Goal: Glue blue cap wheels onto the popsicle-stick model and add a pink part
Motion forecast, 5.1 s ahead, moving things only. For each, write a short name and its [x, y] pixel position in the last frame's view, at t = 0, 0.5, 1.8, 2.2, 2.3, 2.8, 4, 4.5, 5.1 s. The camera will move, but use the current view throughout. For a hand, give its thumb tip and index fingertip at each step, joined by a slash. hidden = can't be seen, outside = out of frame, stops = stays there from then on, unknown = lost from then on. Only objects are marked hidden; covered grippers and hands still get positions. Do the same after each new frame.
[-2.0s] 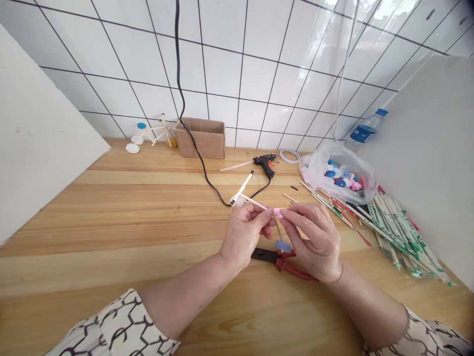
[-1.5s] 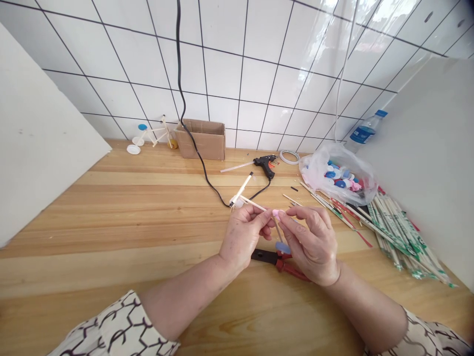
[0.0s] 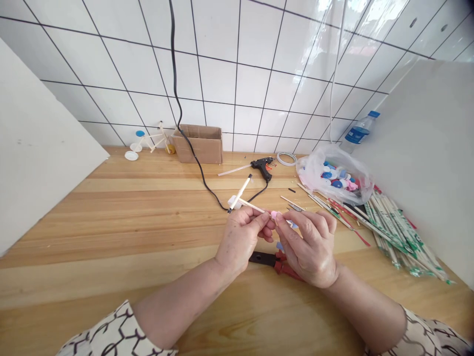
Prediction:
right hand: [284, 228]/[274, 217] [281, 229]/[273, 217] [284, 225]/[281, 221] [288, 215]/[282, 210] [281, 219]/[273, 220] [272, 225]/[265, 225] [279, 217]/[275, 219] [280, 209]/[277, 211] [270, 209]/[264, 213]

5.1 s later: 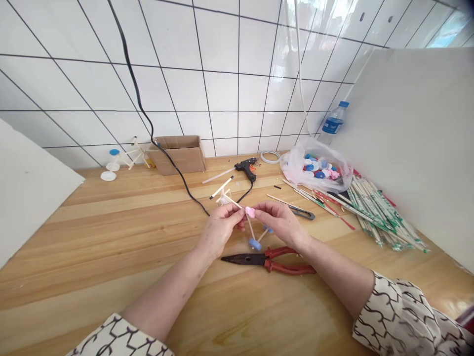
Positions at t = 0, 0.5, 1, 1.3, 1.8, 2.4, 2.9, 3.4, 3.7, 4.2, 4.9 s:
right hand: [251, 210]/[248, 214] [250, 217]/[249, 212] [250, 216]/[249, 214] [250, 215]/[249, 215] [249, 214]/[248, 214] [249, 214]/[247, 215] [255, 217]/[253, 210] [254, 218]/[254, 212] [256, 217]/[252, 213] [255, 215]/[251, 212] [257, 226]/[248, 225]

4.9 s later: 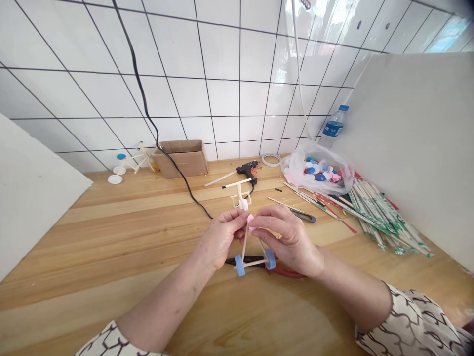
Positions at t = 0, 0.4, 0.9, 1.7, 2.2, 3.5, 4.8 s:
small pink seat piece: [250, 221] [252, 222] [253, 222] [255, 221] [255, 221] [254, 233] [261, 223]
left hand: [257, 214]/[252, 224] [259, 216]/[253, 227] [258, 214]/[254, 226] [259, 215]/[253, 229] [259, 216]/[255, 228] [262, 223]/[255, 234] [258, 217]/[256, 229]
right hand: [257, 228]/[249, 228] [255, 229]/[250, 230] [257, 231]/[251, 226] [259, 228]/[253, 230] [259, 229]/[252, 228] [257, 240]/[250, 240] [260, 227]/[261, 226]

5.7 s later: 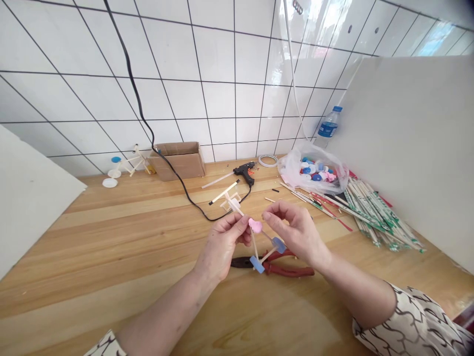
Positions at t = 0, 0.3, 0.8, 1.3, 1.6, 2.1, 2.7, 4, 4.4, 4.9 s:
wooden stick tricycle model with blue cap wheels: [245, 219] [246, 218] [246, 218] [246, 218] [246, 218] [247, 219] [248, 220] [237, 209] [238, 211] [241, 213]
small pink seat piece: [256, 225] [255, 227] [255, 229] [258, 226] [259, 228] [262, 228] [262, 229] [249, 212] stops
left hand: [253, 218]/[253, 228] [255, 219]/[254, 230] [256, 220]/[255, 231] [256, 217]/[253, 231] [259, 220]/[256, 234] [259, 220]/[260, 233] [258, 222]/[257, 236] [247, 210]/[246, 215] [248, 212]/[247, 217] [244, 210]/[242, 216]
right hand: [263, 215]/[265, 223] [254, 223]/[260, 229] [253, 224]/[260, 232] [257, 227]/[259, 227] [260, 228]/[262, 235] [262, 226]/[265, 234] [259, 224]/[263, 232] [251, 211]/[252, 212] [249, 215]/[248, 215] [251, 218]/[250, 213]

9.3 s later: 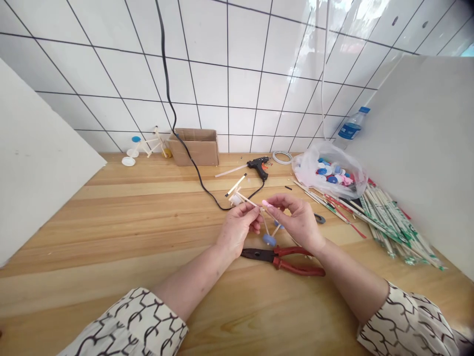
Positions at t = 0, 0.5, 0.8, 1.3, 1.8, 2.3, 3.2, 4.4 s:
small pink seat piece: [266, 204] [263, 207] [268, 201] [266, 205] [264, 207] [263, 207] [267, 207] [272, 213]
right hand: [267, 206]/[265, 206] [266, 212]/[263, 213] [269, 207]/[269, 206] [268, 210]/[267, 206] [270, 214]/[264, 210] [270, 216]/[260, 212] [268, 213]/[268, 201] [272, 218]/[268, 214]

